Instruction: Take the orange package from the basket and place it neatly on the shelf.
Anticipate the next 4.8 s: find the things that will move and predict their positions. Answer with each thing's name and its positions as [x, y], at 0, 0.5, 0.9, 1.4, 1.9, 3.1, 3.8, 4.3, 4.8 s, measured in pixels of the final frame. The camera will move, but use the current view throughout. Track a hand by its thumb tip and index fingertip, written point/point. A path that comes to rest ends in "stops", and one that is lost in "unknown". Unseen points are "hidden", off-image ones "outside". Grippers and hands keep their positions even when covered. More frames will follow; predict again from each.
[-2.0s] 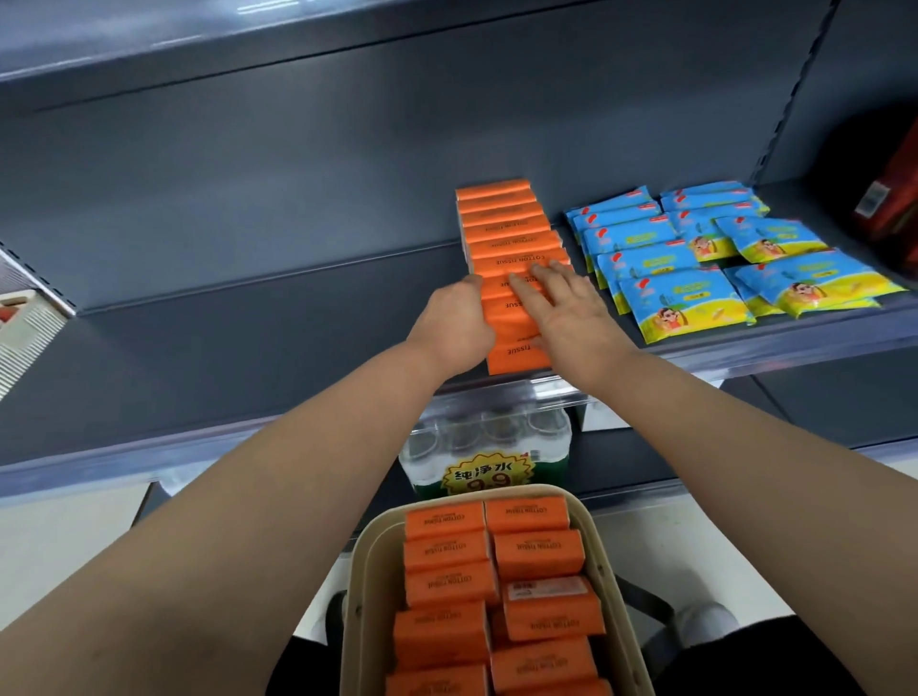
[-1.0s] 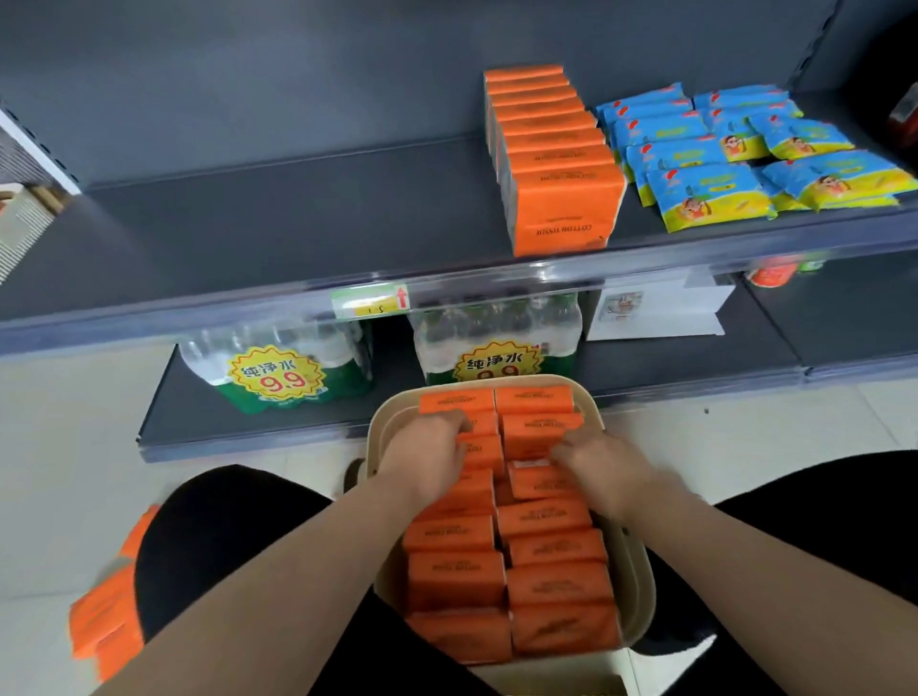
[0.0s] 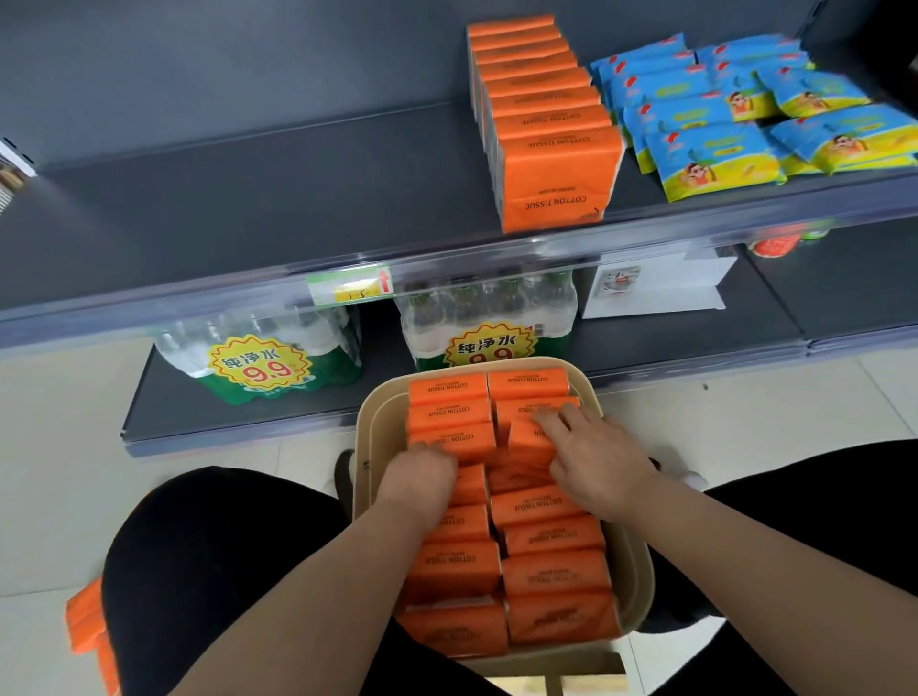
orange tissue pack: [455, 443] [450, 419] [375, 278] [276, 117] [378, 97] [373, 32] [403, 34] [428, 34] [428, 34]
orange tissue pack: [534, 438] [523, 411] [511, 336] [396, 185] [400, 160] [400, 91] [419, 92] [426, 86] [437, 72]
left hand: [439, 469]/[447, 469] [433, 436]/[428, 412] [342, 293]/[343, 250] [246, 110]/[258, 62] [358, 87]/[371, 60] [316, 30]/[332, 5] [389, 87]/[380, 41] [385, 76]/[378, 40] [394, 184]/[393, 116]
right hand: [545, 449]/[529, 402] [556, 414]/[524, 373] [556, 345]/[501, 286] [433, 165]/[375, 114] [430, 134]/[374, 95] [417, 52]/[386, 28] [442, 59]/[436, 26] [449, 70]/[449, 35] [455, 231]/[452, 171]

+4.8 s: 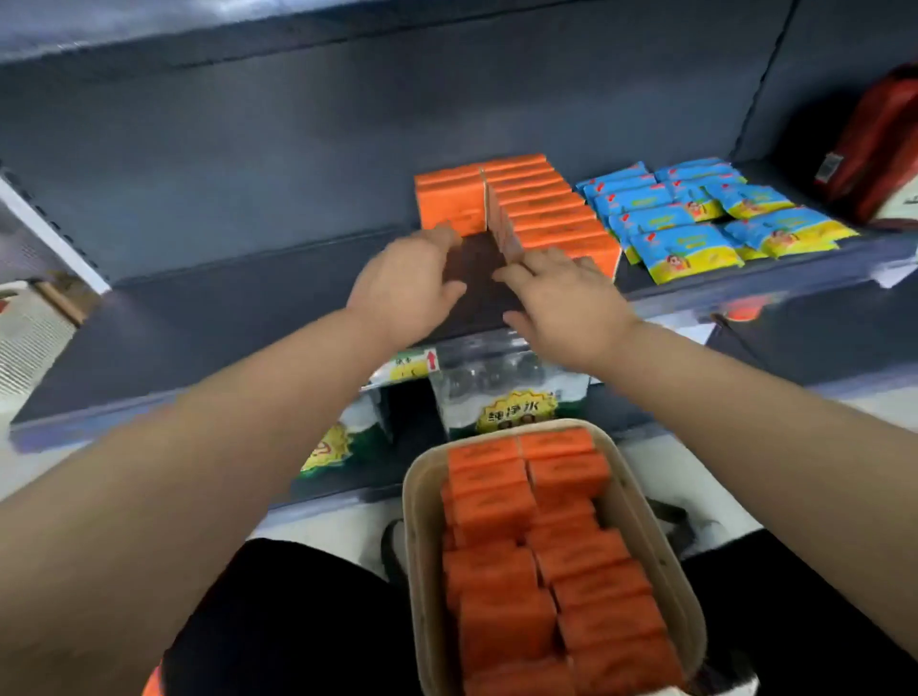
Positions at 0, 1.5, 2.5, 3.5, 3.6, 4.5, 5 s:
orange tissue pack: [491, 568] [515, 518] [409, 278] [461, 214] [462, 211] [452, 197] [452, 197]
orange tissue pack: [568, 475] [580, 494] [507, 340] [462, 277] [460, 276] [458, 246] [459, 225]
left hand: [457, 284]/[453, 237] [493, 513]/[497, 495] [382, 273]/[390, 242] [448, 201]/[455, 180] [452, 199]/[456, 176] [396, 190]/[406, 181] [429, 287]/[430, 261]
right hand: [505, 316]/[498, 273] [599, 487]/[582, 462] [545, 329]/[500, 290] [480, 242]/[448, 214] [479, 242]/[446, 212] [469, 212]/[443, 184] [519, 319]/[492, 289]

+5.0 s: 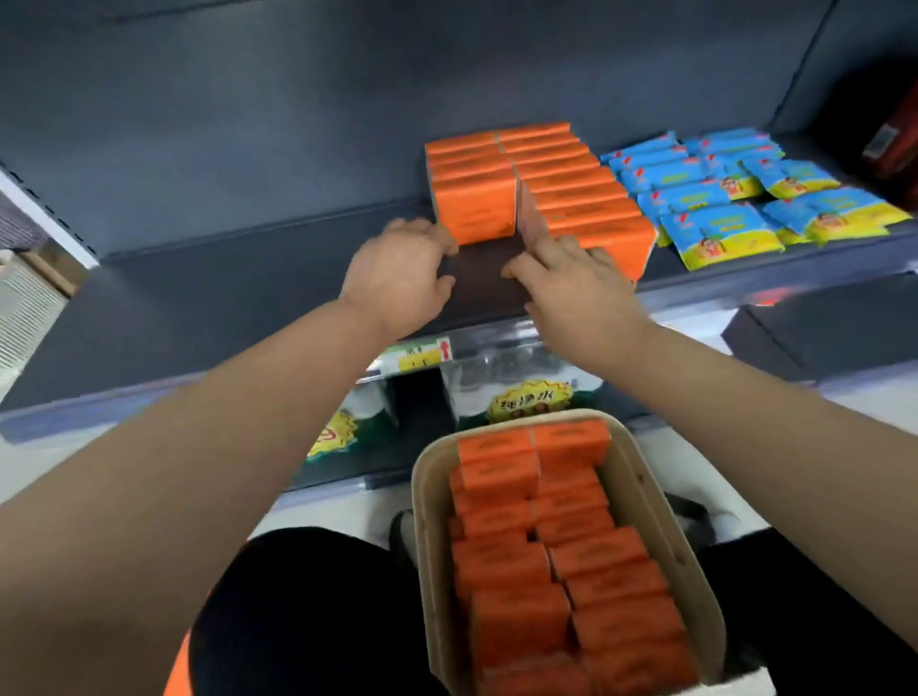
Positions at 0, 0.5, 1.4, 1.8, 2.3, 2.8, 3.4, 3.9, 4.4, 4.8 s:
orange tissue pack: [525, 563] [525, 563] [525, 562] [523, 479] [467, 284] [493, 210] [474, 197] stops
orange tissue pack: [597, 551] [597, 551] [596, 509] [591, 470] [583, 340] [560, 317] [475, 267] [483, 252] [480, 252] [479, 230]
left hand: [446, 271]/[447, 241] [519, 525]/[520, 499] [516, 567]/[513, 545] [516, 486]/[503, 454] [446, 269]/[440, 237] [472, 198]/[479, 169] [408, 175]/[416, 158] [403, 197]/[417, 170] [408, 213]/[429, 179] [482, 370]/[491, 337]
right hand: [545, 308]/[515, 274] [602, 537]/[584, 516] [621, 513]/[596, 475] [620, 484]/[594, 444] [643, 342]/[591, 288] [612, 299]/[562, 249] [503, 242]/[464, 197] [508, 216]/[467, 183] [517, 245]/[480, 197] [590, 409]/[551, 366]

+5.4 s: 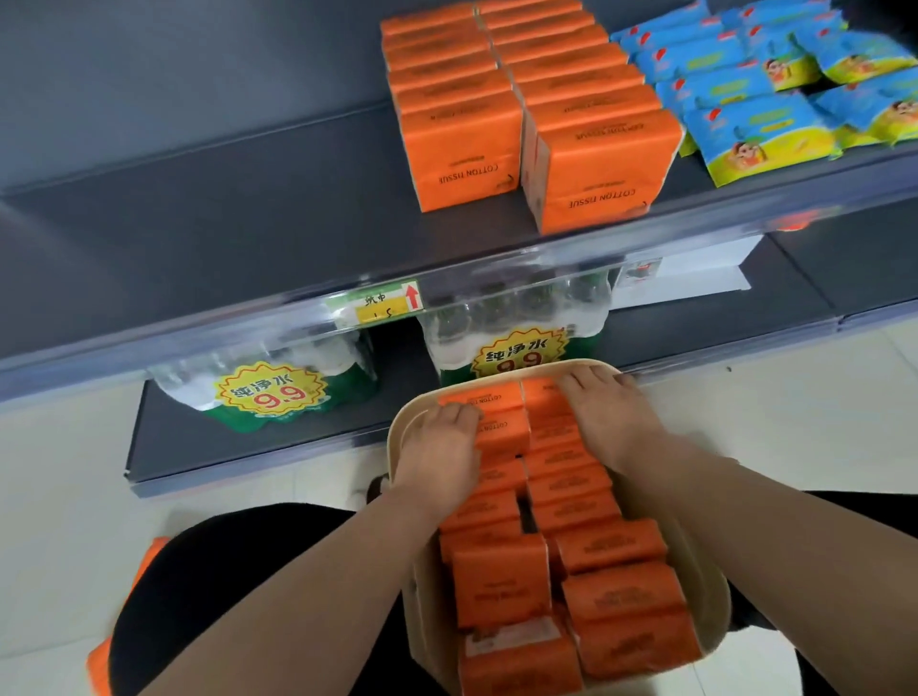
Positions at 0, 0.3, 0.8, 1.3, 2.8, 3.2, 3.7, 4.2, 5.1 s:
orange tissue pack: [499, 429] [502, 430] [503, 449] [510, 377] [453, 129] stops
orange tissue pack: [548, 397] [554, 411] [581, 443] [593, 414] [446, 196] [462, 204] [460, 203] [481, 193] [481, 193]
left hand: [479, 440]/[482, 408] [487, 443]/[487, 407] [473, 443]/[481, 419] [484, 400]/[474, 370] [322, 119]/[360, 80] [434, 204]/[406, 125] [428, 211]/[390, 120] [483, 423]/[475, 392] [500, 530]/[501, 511]
right hand: [567, 407]/[554, 373] [579, 399]/[569, 374] [605, 441]/[585, 413] [618, 420]/[599, 376] [486, 173]/[439, 125] [498, 175]/[449, 108] [515, 200]/[459, 100] [583, 412]/[547, 370] [609, 530]/[611, 533]

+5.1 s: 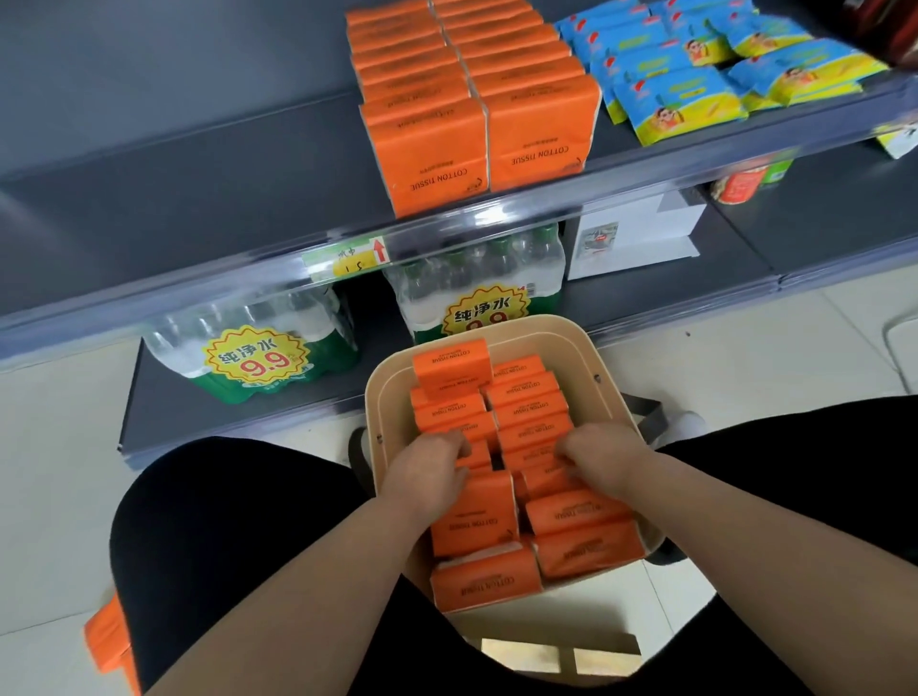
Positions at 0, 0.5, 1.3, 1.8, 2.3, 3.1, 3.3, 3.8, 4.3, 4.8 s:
orange tissue pack: [475, 514] [481, 517] [289, 242] [211, 84] [313, 68] [290, 39] [258, 19] [282, 17] [305, 22] [300, 30]
orange tissue pack: [551, 478] [554, 442] [427, 270] [261, 144] [300, 138] [301, 111] [295, 80] [310, 74] [323, 77] [314, 79]
left hand: [467, 461]/[469, 447] [468, 514]/[462, 492] [241, 244]/[222, 190] [178, 64]/[173, 29] [290, 51]/[294, 21] [227, 14]/outside [197, 25]/outside [261, 58]/[264, 27] [263, 51]/[263, 32] [286, 108]/[286, 71]
right hand: [565, 457]/[569, 463] [571, 421]/[560, 412] [467, 254]/[411, 212] [280, 105]/[239, 74] [307, 96]/[283, 82] [299, 62]/[282, 52] [290, 31]/[269, 16] [321, 10]/outside [349, 25]/[333, 15] [377, 147]/[365, 119]

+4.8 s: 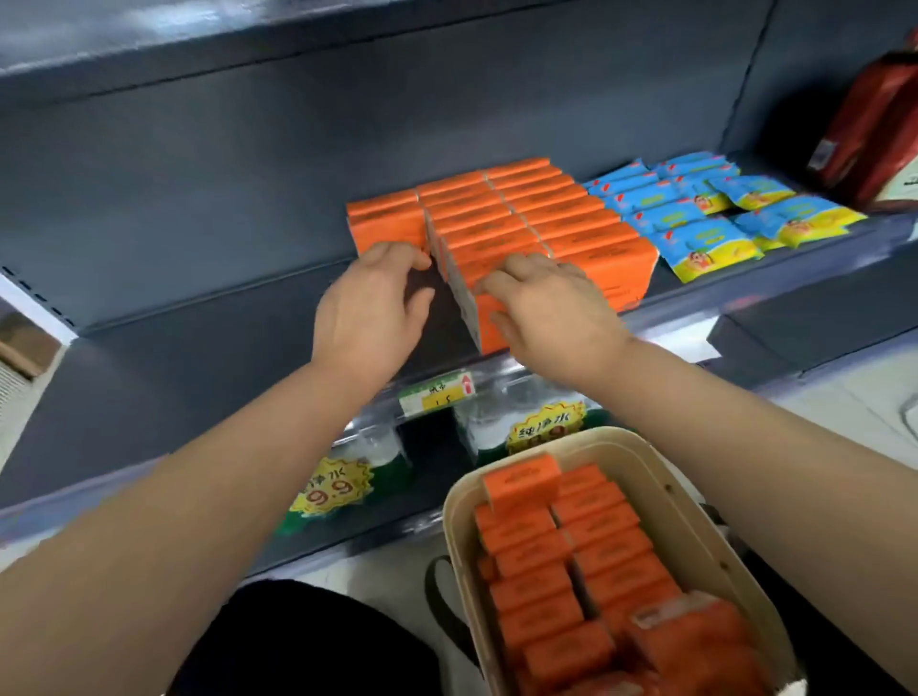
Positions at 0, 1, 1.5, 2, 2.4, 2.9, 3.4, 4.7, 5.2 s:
orange tissue pack: hidden [592, 668] [593, 667] [603, 655] [571, 593] [417, 413] [336, 283] [351, 221] [351, 221]
orange tissue pack: hidden [668, 630] [655, 614] [648, 596] [630, 552] [546, 446] [395, 330] [378, 258] [387, 265]
left hand: [425, 287]/[424, 259] [603, 609]/[605, 593] [600, 613]/[601, 597] outside/[601, 670] [551, 620]/[546, 574] [393, 406]/[382, 357] [320, 275]/[320, 248] [323, 216]/[337, 201] [333, 229]/[342, 216]
right hand: [498, 312]/[483, 289] [667, 611]/[651, 581] [665, 609]/[661, 581] [670, 590]/[646, 556] [658, 555]/[629, 516] [587, 436]/[534, 392] [424, 309]/[373, 272] [397, 236]/[363, 217] [408, 241]/[376, 207]

